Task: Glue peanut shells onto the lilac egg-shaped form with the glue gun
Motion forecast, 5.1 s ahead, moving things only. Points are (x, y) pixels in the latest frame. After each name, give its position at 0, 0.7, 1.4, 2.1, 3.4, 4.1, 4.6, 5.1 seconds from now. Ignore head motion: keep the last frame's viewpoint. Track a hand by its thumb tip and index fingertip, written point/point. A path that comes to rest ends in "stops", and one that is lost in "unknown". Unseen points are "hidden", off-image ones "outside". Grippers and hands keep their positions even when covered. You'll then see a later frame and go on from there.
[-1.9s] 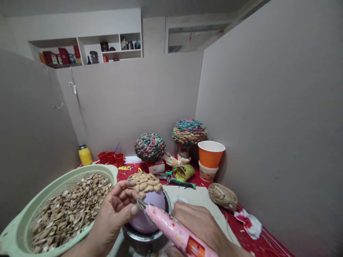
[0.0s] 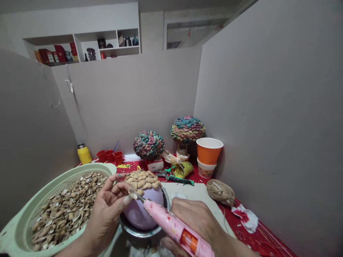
pink hot glue gun: (174, 228) (175, 233) (173, 232) (173, 230) (188, 202) (200, 202) stops
peanut shell: (133, 193) (133, 193) (134, 194) (133, 193) (118, 203) (127, 204) (143, 200) hidden
left hand: (132, 195)/(124, 177) (132, 196)/(124, 176) (133, 198)/(126, 179) (131, 193)/(123, 177) (114, 208)/(104, 192) (125, 214)/(121, 200) (140, 214)/(148, 199) (138, 207)/(147, 203)
right hand: (164, 236)/(176, 233) (163, 244)/(177, 238) (162, 242)/(176, 236) (161, 241)/(175, 232) (194, 210)/(198, 204) (174, 191)/(173, 184) (142, 176)/(138, 169) (142, 176)/(145, 177)

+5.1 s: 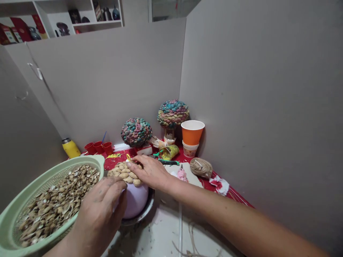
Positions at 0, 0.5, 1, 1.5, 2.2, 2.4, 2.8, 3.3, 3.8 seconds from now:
left hand: (122, 193)/(130, 189) (127, 194)/(133, 191) (130, 196)/(136, 190) (116, 198)/(126, 187) (116, 179)/(122, 166) (116, 180)/(121, 166) (117, 181)/(122, 167) stops
right hand: (127, 164)/(132, 164) (128, 164)/(131, 163) (128, 165)/(131, 164) (130, 166)/(132, 164) (133, 192)/(128, 193) (129, 194)/(125, 193) stops

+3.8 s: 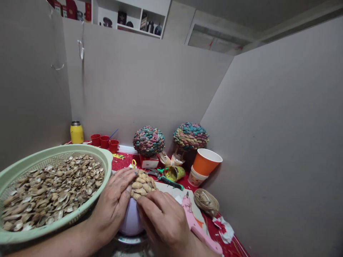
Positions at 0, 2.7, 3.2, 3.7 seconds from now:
pink hot glue gun: (191, 214) (191, 214) (185, 213) (210, 211)
crumpled white tissue: (172, 196) (172, 196) (172, 196) (190, 192)
right hand: (143, 205)/(136, 202) (200, 229)/(201, 226) (203, 237)/(189, 207) (224, 236)/(210, 206)

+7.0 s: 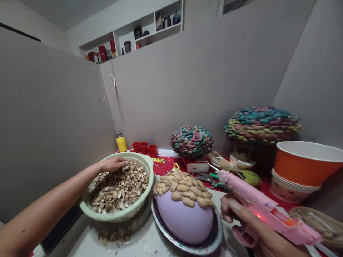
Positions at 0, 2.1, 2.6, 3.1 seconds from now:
pink hot glue gun: (257, 206) hidden hidden (246, 212)
left hand: (130, 165)/(130, 165) (123, 163)/(124, 163) (116, 170)/(121, 164) (116, 183)/(119, 182)

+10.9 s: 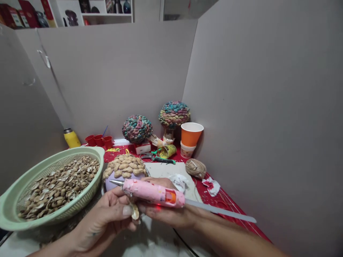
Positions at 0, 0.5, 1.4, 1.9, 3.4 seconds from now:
pink hot glue gun: (152, 193) (149, 194) (144, 204) (145, 206) (150, 188)
peanut shell: (135, 212) (130, 198) hidden hidden (131, 203)
left hand: (135, 208)/(131, 205) (133, 199)/(130, 193) (137, 210)/(133, 200) (135, 213)/(121, 187) (133, 200)/(127, 197)
right hand: (135, 207)/(136, 207) (135, 205)/(139, 202) (140, 212)/(139, 207) (140, 212)/(138, 208) (136, 201)/(127, 185)

